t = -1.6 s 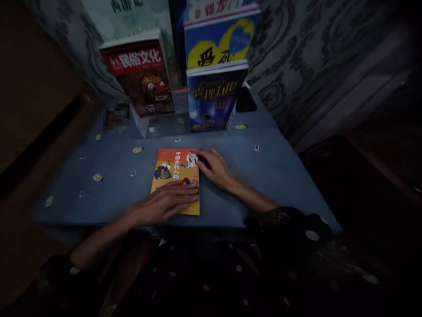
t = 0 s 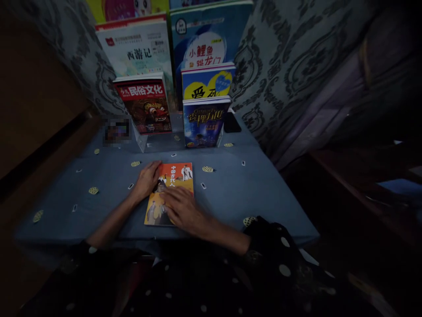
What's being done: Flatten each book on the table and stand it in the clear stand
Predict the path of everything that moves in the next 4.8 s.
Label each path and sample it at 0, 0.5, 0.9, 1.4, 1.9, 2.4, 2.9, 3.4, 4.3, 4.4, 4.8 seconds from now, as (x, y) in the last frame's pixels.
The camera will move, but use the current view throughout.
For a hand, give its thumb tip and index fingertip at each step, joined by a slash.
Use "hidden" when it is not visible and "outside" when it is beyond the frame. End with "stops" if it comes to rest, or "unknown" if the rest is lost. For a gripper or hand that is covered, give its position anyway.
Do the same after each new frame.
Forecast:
orange and yellow storybook: (171, 192) (173, 194) (178, 189) (176, 138) (171, 196) (175, 167) (177, 160) (182, 168) (165, 138) (149, 105) (150, 127)
left hand: (159, 168)/(164, 163) (159, 174)/(156, 172) (162, 161)/(167, 170) (158, 143)/(160, 140) (152, 206)/(163, 197) (135, 155)/(156, 157) (146, 163)/(162, 158) (166, 160)/(171, 165) (154, 152)/(156, 148) (141, 123)/(140, 116) (143, 138)/(143, 132)
right hand: (164, 207)/(157, 196) (177, 194)/(179, 175) (192, 172)/(190, 162) (198, 124)/(191, 121) (190, 215)/(178, 202) (193, 166)/(182, 163) (201, 151)/(196, 145) (201, 156)/(195, 158) (180, 148)/(177, 143) (168, 118)/(167, 114) (166, 136)/(163, 133)

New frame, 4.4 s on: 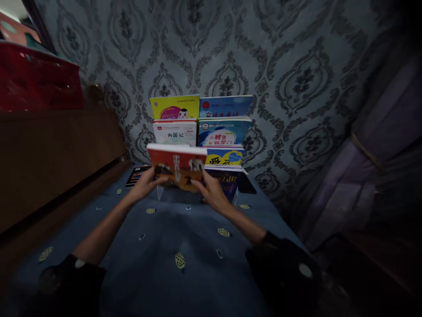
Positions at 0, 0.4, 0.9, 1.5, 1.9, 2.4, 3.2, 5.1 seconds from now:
orange and yellow storybook: (178, 168) (174, 182) (172, 182) (175, 173) (174, 179) (175, 180) (174, 179) (173, 182)
left hand: (169, 180)/(168, 173) (166, 190)/(166, 184) (165, 190)/(164, 183) (166, 180)/(166, 171) (166, 183)/(165, 175) (161, 172)/(162, 169) (161, 162)/(158, 152) unknown
right hand: (191, 181)/(190, 176) (186, 193)/(184, 189) (184, 191)/(181, 184) (185, 182)/(185, 175) (186, 186)/(185, 182) (188, 182)/(188, 173) (184, 172)/(190, 162) (183, 192)/(191, 177)

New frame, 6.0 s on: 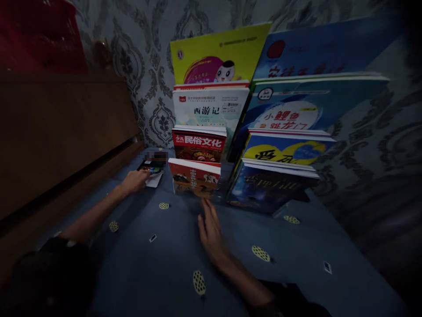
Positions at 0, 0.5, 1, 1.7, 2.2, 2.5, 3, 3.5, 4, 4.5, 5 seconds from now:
black book with lion cover: (149, 174) (139, 258) (189, 291) (191, 288) (191, 288) (191, 288) (191, 288) (193, 287) (196, 285) (197, 288) (195, 294)
left hand: (143, 183)/(150, 178) (141, 215)/(141, 205) (183, 231)/(187, 215) (176, 246)/(185, 233) (176, 247)/(184, 232) (175, 247)/(184, 232) (176, 247)/(184, 231) (197, 259)/(206, 238) (215, 293)/(229, 275) outside outside
right hand: (199, 216)/(200, 199) (187, 229)/(180, 214) (202, 245)/(195, 229) (186, 257)/(178, 233) (182, 258)/(180, 234) (188, 261)/(187, 235) (205, 263)/(203, 238) (227, 253)/(215, 229) (226, 257)/(212, 232) (221, 260)/(211, 235) (219, 261)/(209, 236)

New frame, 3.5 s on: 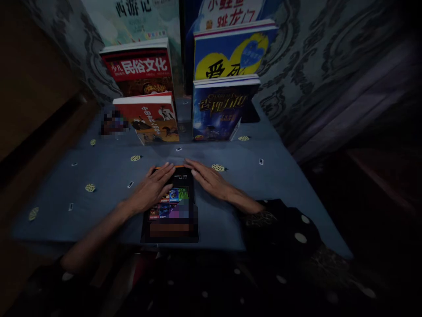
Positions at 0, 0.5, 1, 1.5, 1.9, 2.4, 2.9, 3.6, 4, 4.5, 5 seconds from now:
black book with lion cover: (170, 202) (171, 200) (173, 201) (171, 205) (170, 202) (169, 203) (170, 202) (174, 214) (173, 236) (171, 196) (171, 195)
left hand: (171, 185)/(177, 170) (186, 199)/(196, 186) (189, 232)/(204, 222) (187, 245)/(202, 237) (146, 173)/(154, 163) (146, 176)/(155, 168) (155, 201)/(160, 186) (160, 257)/(165, 210) (140, 236)/(156, 222) (152, 191)/(149, 180) (155, 180)/(160, 168)
right hand: (191, 172)/(182, 159) (190, 175)/(180, 163) (187, 178)/(180, 165) (186, 179)/(179, 167) (158, 186)/(153, 180) (149, 221)/(140, 215) (142, 257)/(130, 240) (203, 250)/(184, 235) (211, 252)/(197, 244) (186, 174)/(184, 157) (174, 186)/(166, 182)

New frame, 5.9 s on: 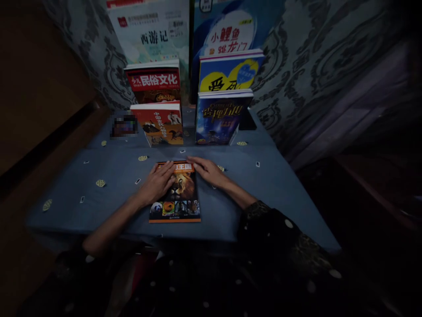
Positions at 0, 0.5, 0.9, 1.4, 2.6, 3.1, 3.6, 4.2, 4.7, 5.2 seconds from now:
left hand: (174, 179)/(178, 167) (188, 204)/(201, 198) (187, 219)/(202, 218) (154, 169)/(161, 159) (157, 171)/(154, 161) (163, 170)/(160, 163) (169, 175)/(171, 164) (170, 177)/(170, 164) (168, 180)/(164, 167) (160, 182)/(163, 176)
right hand: (193, 165)/(184, 159) (193, 166)/(184, 160) (191, 168)/(183, 163) (159, 186)/(152, 180) (186, 200)/(183, 182) (187, 194)/(183, 177) (171, 178)/(169, 166) (177, 184)/(183, 166) (175, 209)/(180, 182) (182, 205)/(183, 180)

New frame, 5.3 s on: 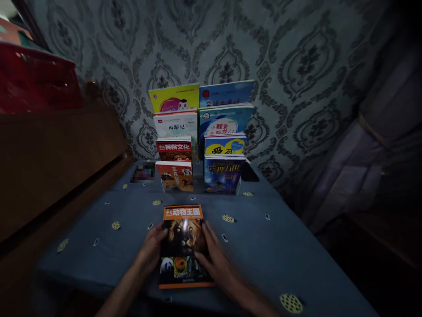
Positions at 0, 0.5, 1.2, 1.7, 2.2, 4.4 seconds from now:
black book with lion cover: (185, 244) (170, 163) (180, 173) (179, 173) stops
black book with colorful thumbnails: (143, 172) (143, 172) (143, 172) (143, 172) (143, 172) (141, 230)
left hand: (171, 229)/(173, 223) (159, 166)/(158, 158) (160, 170)/(158, 165) (163, 172)/(163, 164) (162, 169)/(165, 169) (129, 242)/(129, 223)
right hand: (196, 251)/(198, 224) (190, 171)/(187, 169) (193, 177)/(191, 173) (194, 176)/(192, 174) (193, 179)/(190, 169) (183, 221)/(177, 214)

